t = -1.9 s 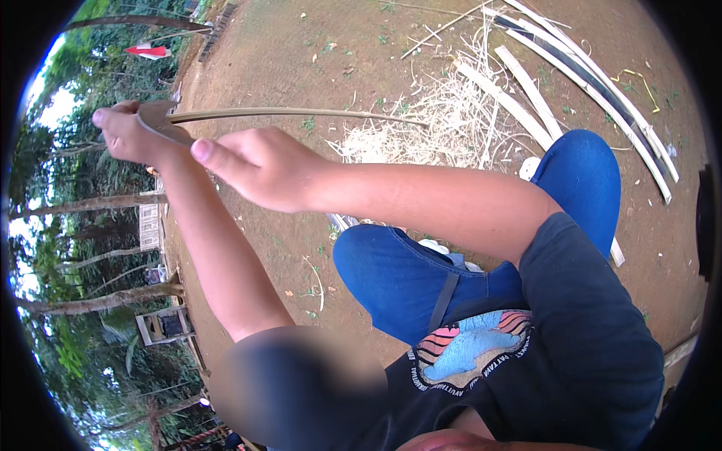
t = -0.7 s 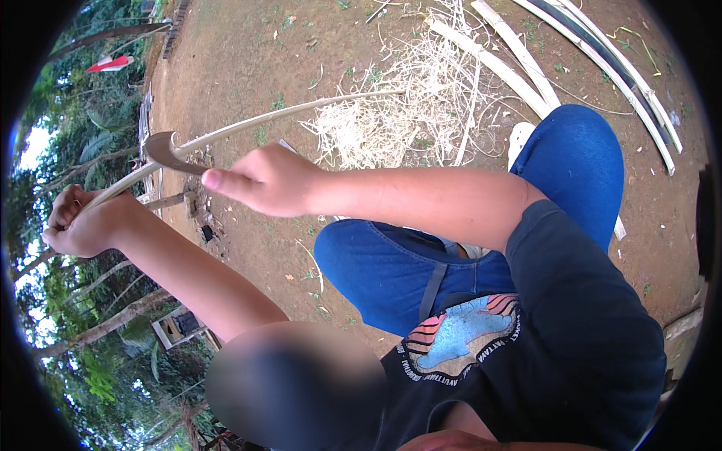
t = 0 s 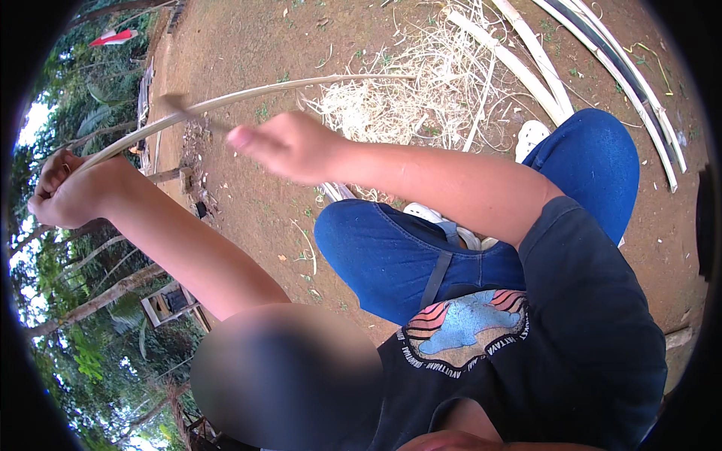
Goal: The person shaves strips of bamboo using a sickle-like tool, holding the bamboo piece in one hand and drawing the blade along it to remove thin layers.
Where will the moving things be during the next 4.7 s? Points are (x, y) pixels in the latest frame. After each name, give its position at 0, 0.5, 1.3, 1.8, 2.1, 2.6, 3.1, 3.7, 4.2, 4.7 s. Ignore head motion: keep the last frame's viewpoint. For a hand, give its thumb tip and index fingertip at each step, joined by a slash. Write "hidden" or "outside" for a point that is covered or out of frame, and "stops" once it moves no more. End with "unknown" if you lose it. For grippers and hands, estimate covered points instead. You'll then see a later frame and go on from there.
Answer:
long split bamboo strip: (226, 99) (222, 110) (217, 122) (188, 138) (160, 143) (219, 183) (299, 113) (160, 141) (174, 162) (211, 234)
sickle with wooden handle: (212, 124) (313, 98) (291, 109) (336, 90) (282, 113) (353, 76) (359, 16) (222, 111) (284, 155) (348, 153)
left hand: (36, 204)/(51, 189) (44, 219)/(58, 205) (50, 232)/(63, 214) (56, 234)/(65, 211) (61, 250)/(63, 210) (99, 350)/(111, 320) (277, 277)/(295, 271) (50, 187)/(63, 128) (100, 209)/(90, 172) (148, 306)/(159, 273)
right hand: (256, 127)/(298, 158) (318, 105)/(348, 138) (296, 111)/(329, 143) (343, 82)/(363, 118) (294, 111)/(320, 150) (349, 78)/(345, 105) outside (248, 156)/(249, 134) (316, 200)/(311, 170) (360, 158)/(402, 184)

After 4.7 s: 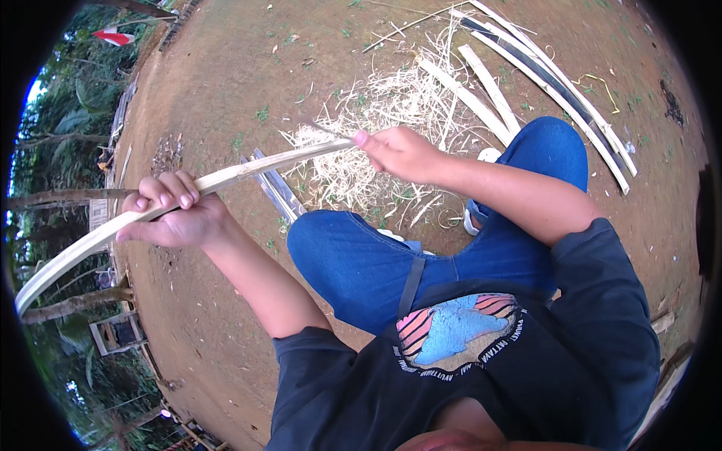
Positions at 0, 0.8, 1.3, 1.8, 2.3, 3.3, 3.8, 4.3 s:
long split bamboo strip: (209, 183) (161, 238) (154, 237) (161, 262) (169, 267) (198, 291) (244, 303) (256, 287)
sickle with wooden handle: (342, 136) (264, 145) (310, 113) (291, 128) (295, 152) (404, 68) stops
left hand: (117, 247)/(145, 205) (110, 405)/(97, 347) (101, 402)/(91, 339) (118, 425)/(103, 368) (123, 428)/(112, 383) (165, 419)/(180, 382) (221, 446)/(227, 427) outside/(224, 445)
right hand: (354, 136)/(382, 170) (292, 149)/(329, 170) (318, 114)/(350, 135) (304, 142)/(341, 163) (315, 148)/(351, 167) (407, 64)/(415, 97) (412, 73)/(420, 106) (408, 75)/(415, 108)

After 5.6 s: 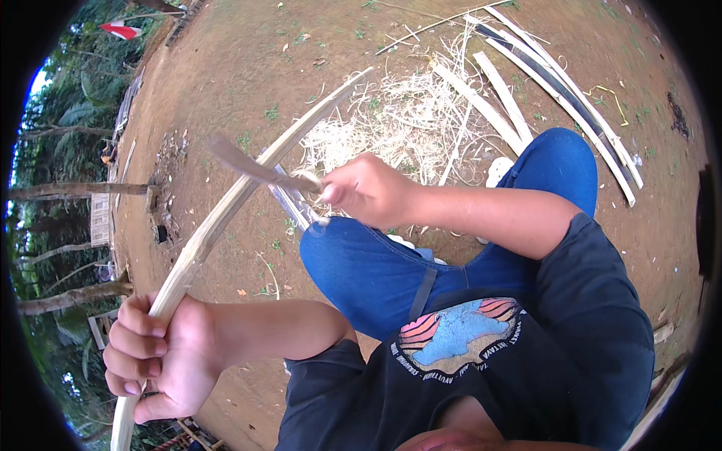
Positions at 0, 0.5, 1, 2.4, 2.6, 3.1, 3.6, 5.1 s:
long split bamboo strip: (192, 257) (181, 257) (189, 257) (179, 245) (179, 260) (189, 225) (184, 229) (281, 157)
sickle with wooden handle: (291, 183) (334, 122) (378, 102) (323, 139) (361, 118) (341, 129) (319, 148) (377, 173)
left hand: (132, 419)/(134, 383) (125, 432)/(123, 402) (112, 422)/(116, 397) (108, 406)/(105, 371) (108, 423)/(114, 402) (92, 372)/(97, 324) (93, 377)/(97, 328) (218, 174)/(247, 155)
right hand: (323, 194)/(353, 206) (350, 135)/(376, 164) (386, 106)/(410, 134) (339, 144)/(366, 173) (369, 122)/(393, 156) (351, 146)/(380, 176) (334, 154)/(364, 186) (377, 172)/(391, 199)

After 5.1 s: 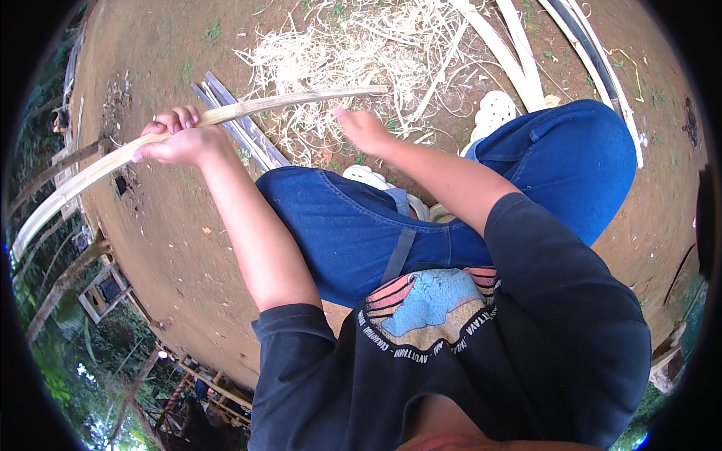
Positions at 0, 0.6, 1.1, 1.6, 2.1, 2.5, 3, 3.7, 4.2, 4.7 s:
long split bamboo strip: (203, 118) (208, 110) (215, 99) (194, 101) (194, 102) (180, 110) (132, 177) (133, 316) (138, 319) (120, 317)
sickle with wooden handle: (334, 107) (356, 93) (354, 93) (336, 96) (333, 101) (387, 109) (319, 72) (268, 127) (291, 90) outside
left hand: (132, 170)/(161, 131) (129, 158)/(160, 121) (128, 150)/(164, 112) (130, 137)/(166, 98) (131, 136)/(165, 99) (137, 157)/(159, 92) (116, 163)/(157, 160) (132, 438)/(147, 417) (133, 448)/(152, 427) (144, 450)/(156, 428)
right hand: (334, 106)/(353, 138) (363, 98)/(376, 130) (357, 98)/(365, 131) (342, 107)/(360, 137) (342, 107)/(362, 137) (379, 99)/(386, 131) (329, 81)/(357, 115) (306, 150)/(363, 134) (322, 110)/(371, 110) outside/(371, 68)

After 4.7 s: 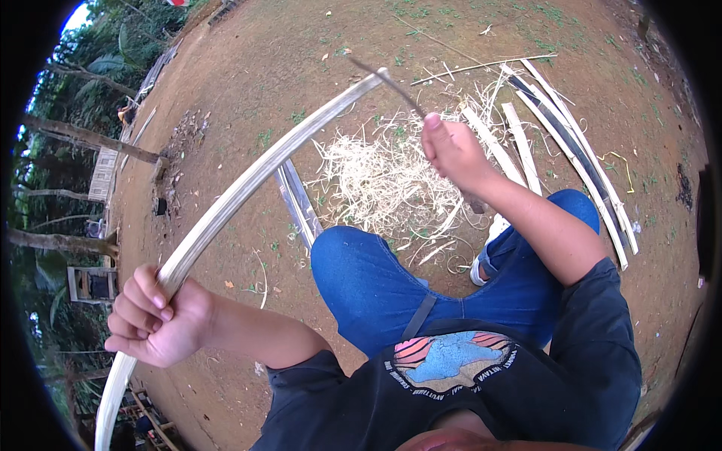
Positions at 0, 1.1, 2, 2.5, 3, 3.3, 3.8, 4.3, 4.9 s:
long split bamboo strip: (209, 225) (220, 226) (169, 239) (213, 239) (237, 230) (234, 226) (223, 229) (208, 232) (207, 226)
sickle with wooden handle: (415, 107) (372, 132) (467, 90) (317, 217) (325, 208) (371, 170) (366, 182) (367, 191) (391, 154)
left hand: (105, 345)/(146, 336) (108, 310)/(157, 303) (106, 376)/(127, 366) (150, 316)/(177, 248) (137, 335)/(163, 263) (124, 342)/(144, 270) (105, 341)/(124, 284) (91, 335)/(110, 281) (113, 305)/(135, 252)
right hand: (429, 115)/(436, 156) (382, 137)/(404, 171) (470, 90)/(474, 124) (339, 227)/(369, 243) (349, 213)/(384, 236) (383, 181)/(406, 210) (377, 194)/(404, 221) (390, 197)/(414, 221) (403, 158)/(412, 198)

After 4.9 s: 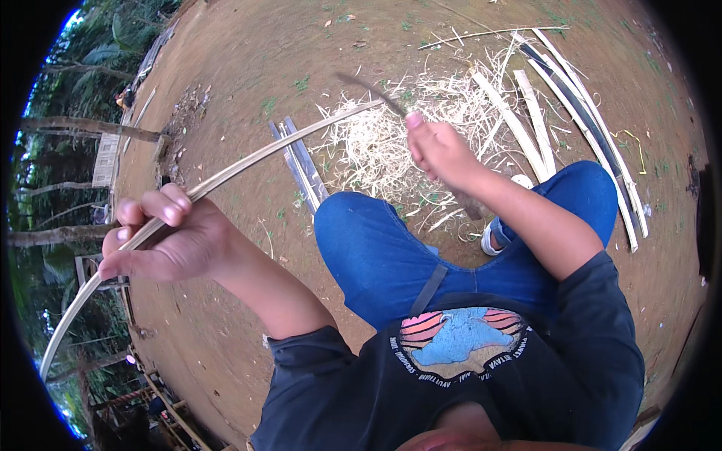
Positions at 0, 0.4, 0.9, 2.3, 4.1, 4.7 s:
long split bamboo strip: (197, 193) (219, 209) (230, 181) (230, 183) (233, 188) (221, 201)
sickle with wooden handle: (399, 110) (305, 210) (306, 189) (306, 194) (403, 124) (363, 150)
left hand: (102, 290)/(119, 229) (120, 334)/(129, 283) (117, 286)/(170, 257) (113, 267)/(168, 251) (75, 292)/(124, 296) (70, 319)/(106, 326)
right hand: (413, 114)/(423, 159) (342, 227)/(381, 228) (340, 207)/(384, 218) (340, 204)/(379, 221) (405, 146)/(429, 175) (391, 162)/(416, 188)

